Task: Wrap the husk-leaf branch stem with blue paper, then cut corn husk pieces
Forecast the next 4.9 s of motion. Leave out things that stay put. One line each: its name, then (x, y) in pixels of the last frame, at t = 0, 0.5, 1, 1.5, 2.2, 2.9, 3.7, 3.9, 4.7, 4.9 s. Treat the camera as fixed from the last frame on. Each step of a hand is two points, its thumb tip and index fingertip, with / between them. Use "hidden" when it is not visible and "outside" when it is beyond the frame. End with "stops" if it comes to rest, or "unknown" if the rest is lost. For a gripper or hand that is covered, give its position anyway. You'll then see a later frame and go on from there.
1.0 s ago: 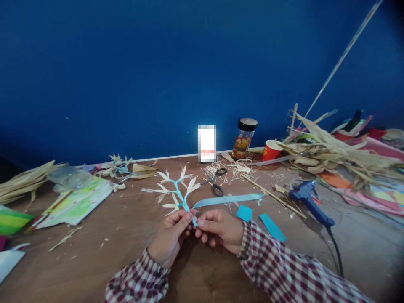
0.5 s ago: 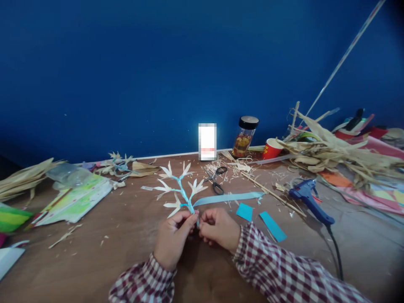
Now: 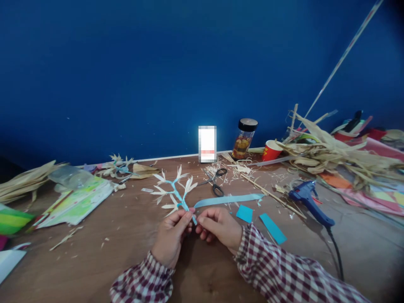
husk-leaf branch with blue-wrapped stem: (178, 194) (174, 194) (167, 197) (169, 197) (180, 188) (182, 190) (181, 191) (177, 193) stops
left hand: (193, 213)/(195, 211) (191, 212)/(191, 209) (183, 207)/(185, 207) (186, 210)/(186, 208) (193, 214)/(194, 206) (193, 214)/(193, 211) (194, 214)/(196, 210) (193, 213)/(194, 210) (192, 215)/(190, 213) (193, 215)/(191, 216)
right hand: (197, 217)/(198, 225) (197, 224)/(193, 213) (196, 237)/(193, 232) (189, 243)/(183, 212) (195, 219)/(197, 227) (196, 219)/(192, 230) (196, 217)/(195, 232) (197, 214)/(190, 232) (193, 220)/(192, 233) (194, 220)/(191, 234)

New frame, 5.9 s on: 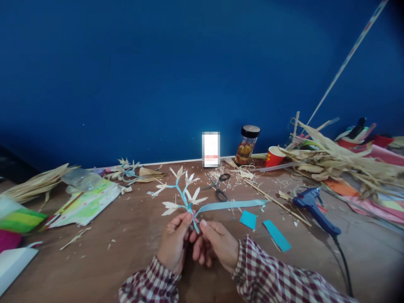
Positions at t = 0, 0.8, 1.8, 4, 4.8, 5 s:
husk-leaf branch with blue-wrapped stem: (182, 195) (180, 196) (186, 193) hidden (122, 164) (120, 163)
right hand: (201, 218)/(193, 238) (200, 219)/(195, 240) (197, 226)/(194, 244) unknown

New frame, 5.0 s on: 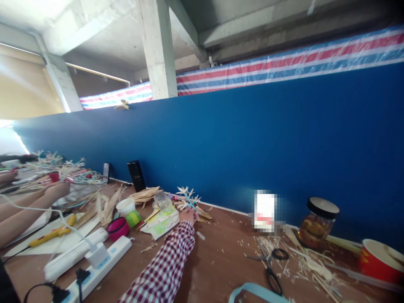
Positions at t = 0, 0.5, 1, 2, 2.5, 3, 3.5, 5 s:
left hand: (193, 202)/(192, 201) outside outside outside outside outside outside outside

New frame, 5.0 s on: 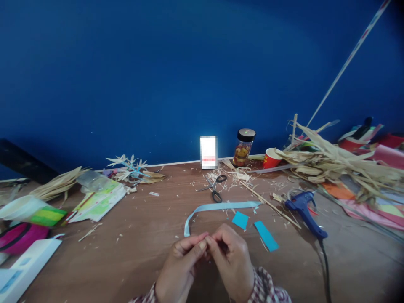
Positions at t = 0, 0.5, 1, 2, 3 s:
left hand: (206, 244)/(206, 237) (206, 240)/(209, 236) (210, 250)/(214, 247) (207, 259)/(211, 254) (214, 276)/(209, 302)
right hand: (210, 238)/(212, 250) (209, 237)/(213, 247) (209, 245)/(216, 253) (206, 249)/(214, 258) (206, 283)/(218, 281)

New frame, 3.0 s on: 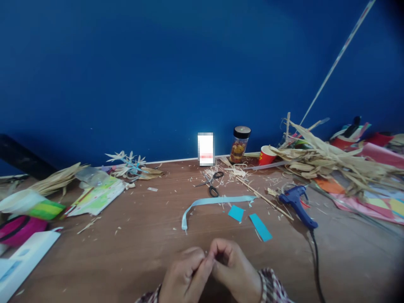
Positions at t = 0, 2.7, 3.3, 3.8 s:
left hand: (209, 259)/(204, 283) (191, 218)/(194, 220) (197, 223)/(193, 209) (198, 218)/(207, 216)
right hand: (201, 266)/(213, 265) (212, 212)/(207, 204) (189, 246)/(181, 229) (184, 269)/(178, 236)

